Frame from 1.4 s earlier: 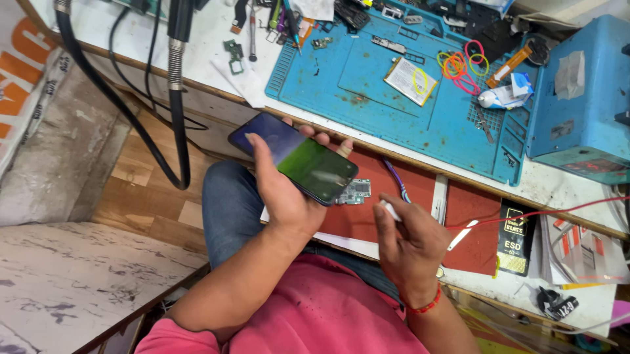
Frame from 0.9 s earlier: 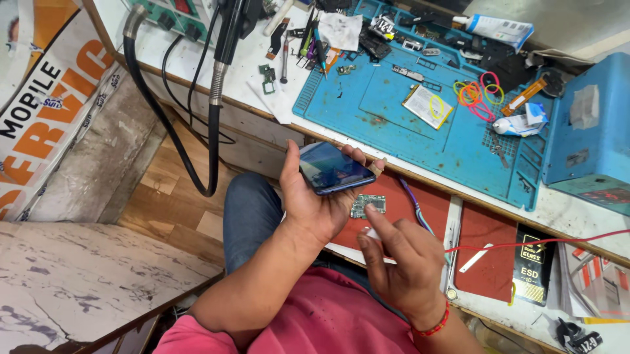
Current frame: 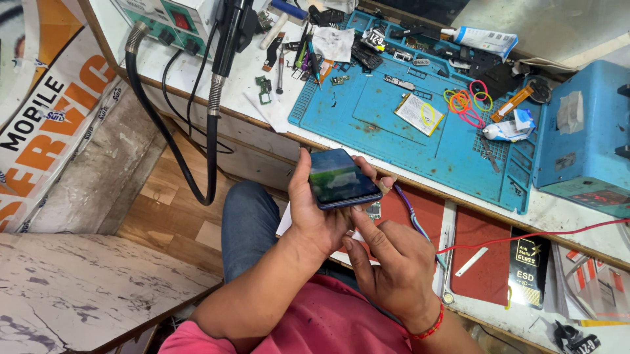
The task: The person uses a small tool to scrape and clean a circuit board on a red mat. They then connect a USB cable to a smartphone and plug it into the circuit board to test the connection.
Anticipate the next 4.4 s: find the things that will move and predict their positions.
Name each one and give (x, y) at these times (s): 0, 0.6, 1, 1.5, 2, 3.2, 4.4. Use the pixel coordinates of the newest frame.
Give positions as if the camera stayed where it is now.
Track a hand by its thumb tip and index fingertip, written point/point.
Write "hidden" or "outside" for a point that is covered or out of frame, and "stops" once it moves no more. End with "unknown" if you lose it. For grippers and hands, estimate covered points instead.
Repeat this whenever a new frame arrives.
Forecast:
dark blue smartphone: (343, 178) (323, 180) (313, 179) (325, 170) (333, 180) (334, 183) (313, 177)
red USB cable with white plug: (492, 241) (488, 243) (486, 245) (474, 232) (467, 237) (463, 237) (456, 237)
left hand: (297, 147)/(354, 155) (282, 157)/(325, 155) (283, 162)/(325, 157) (289, 159)/(331, 142) (289, 156)/(350, 154) (292, 157)/(352, 155) (266, 162)/(315, 147)
right hand: (350, 239)/(357, 208) (368, 220)/(374, 215) (370, 219)/(369, 214) (358, 226)/(362, 216) (351, 234)/(358, 234) (349, 235)/(356, 232) (333, 258)/(345, 257)

